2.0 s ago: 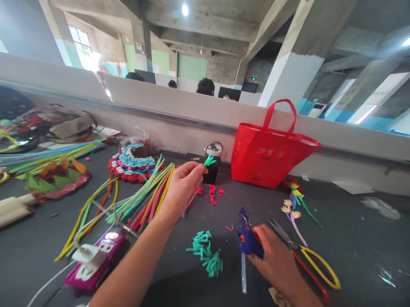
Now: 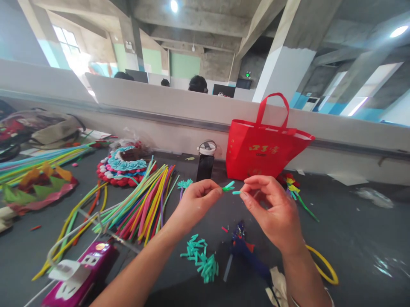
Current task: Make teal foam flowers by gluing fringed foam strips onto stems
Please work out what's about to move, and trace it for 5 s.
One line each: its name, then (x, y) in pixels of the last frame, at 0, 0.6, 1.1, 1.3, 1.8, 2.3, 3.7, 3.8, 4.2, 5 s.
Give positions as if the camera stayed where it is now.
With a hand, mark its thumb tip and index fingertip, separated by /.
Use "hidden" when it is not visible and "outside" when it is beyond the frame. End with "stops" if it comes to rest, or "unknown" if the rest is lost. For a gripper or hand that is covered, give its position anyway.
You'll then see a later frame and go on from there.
teal foam flower on green stem: (226, 188) (230, 192) (230, 193) (230, 193) (230, 193) (227, 188) (218, 176) (218, 177) (218, 177) (223, 183)
left hand: (226, 190)/(221, 200) (230, 193)/(225, 203) (229, 195)/(224, 205) (229, 196)/(225, 204) (228, 195)/(224, 204) (225, 192)/(220, 200) (216, 179)/(217, 190) (217, 180)/(217, 191) (218, 180)/(216, 191) (222, 185)/(217, 197)
right hand: (244, 194)/(246, 185) (242, 192)/(244, 188) (241, 192)/(243, 189) (241, 192)/(243, 189) (241, 192)/(242, 190) (244, 193)/(247, 186) (198, 239)/(192, 241) (199, 239)/(193, 239) (198, 236)/(187, 236) (240, 197)/(242, 195)

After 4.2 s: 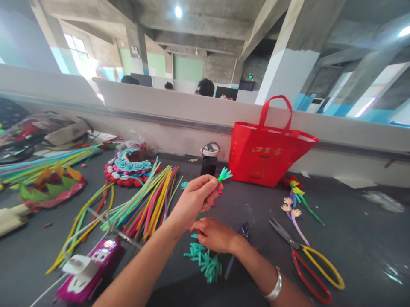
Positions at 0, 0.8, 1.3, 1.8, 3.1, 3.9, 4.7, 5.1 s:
teal foam flower on green stem: (222, 177) (226, 183) (230, 187) (232, 189) (232, 191) (232, 190) (232, 188) (220, 177)
left hand: (222, 181)/(220, 191) (226, 185)/(221, 197) (229, 188)/(225, 199) (231, 190)/(229, 200) (231, 192)/(228, 202) (232, 190)/(225, 201) (230, 188)/(229, 201) (220, 179)/(222, 190)
right hand: (201, 236)/(190, 236) (243, 197)/(245, 195) (243, 192)/(244, 191) (242, 190)/(243, 192) (242, 190)/(243, 193) (243, 189)/(242, 190) (246, 190)/(242, 187) (235, 199)/(231, 202)

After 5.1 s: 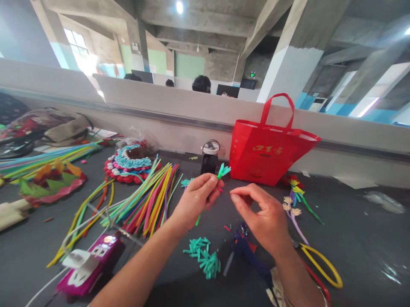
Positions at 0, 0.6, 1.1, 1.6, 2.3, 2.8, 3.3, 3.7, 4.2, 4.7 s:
teal foam flower on green stem: (220, 175) (216, 173) (218, 174) (221, 177) (228, 182) (231, 184) stops
left hand: (220, 177)/(223, 187) (216, 176)/(218, 183) (218, 178)/(219, 186) (220, 182)/(219, 189) (227, 183)/(223, 193) (231, 186)/(228, 195) stops
right hand: (235, 197)/(232, 199) (211, 241)/(206, 244) (210, 245)/(205, 251) (205, 243)/(201, 248) (241, 194)/(242, 193) (243, 189)/(242, 189) (244, 188)/(244, 187) stops

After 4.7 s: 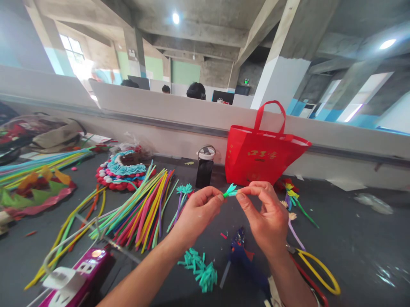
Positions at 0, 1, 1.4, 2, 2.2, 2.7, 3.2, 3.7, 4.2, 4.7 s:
right hand: (240, 195)/(241, 196) (240, 195)/(241, 196) (241, 194)/(241, 195) (240, 193)/(243, 196) (240, 193)/(243, 196) (241, 193)/(242, 195) (241, 193)/(243, 196) (247, 193)/(245, 188) (238, 195)/(239, 191) (239, 195)/(242, 196)

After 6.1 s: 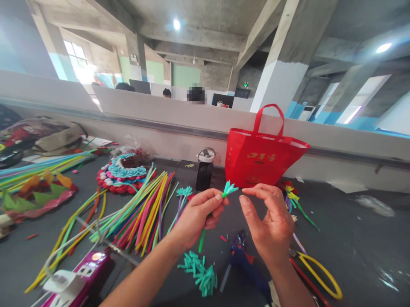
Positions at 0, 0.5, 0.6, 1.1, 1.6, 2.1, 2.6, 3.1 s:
teal foam flower on green stem: (225, 193) (227, 193) (226, 193) (225, 196) (229, 199) (230, 199) (214, 182) (177, 167)
left hand: (225, 196)/(226, 206) (224, 196)/(227, 207) (223, 196)/(226, 206) (222, 198)/(220, 210) (226, 201)/(225, 213) (232, 202)/(229, 213) (214, 186)/(218, 197) (180, 171)/(185, 178)
right hand: (244, 198)/(245, 195) (244, 198)/(245, 194) (244, 197)/(244, 194) (241, 198)/(241, 194) (241, 199)/(241, 197) (244, 198)/(243, 200) (251, 198)/(252, 201) (210, 180)/(214, 177)

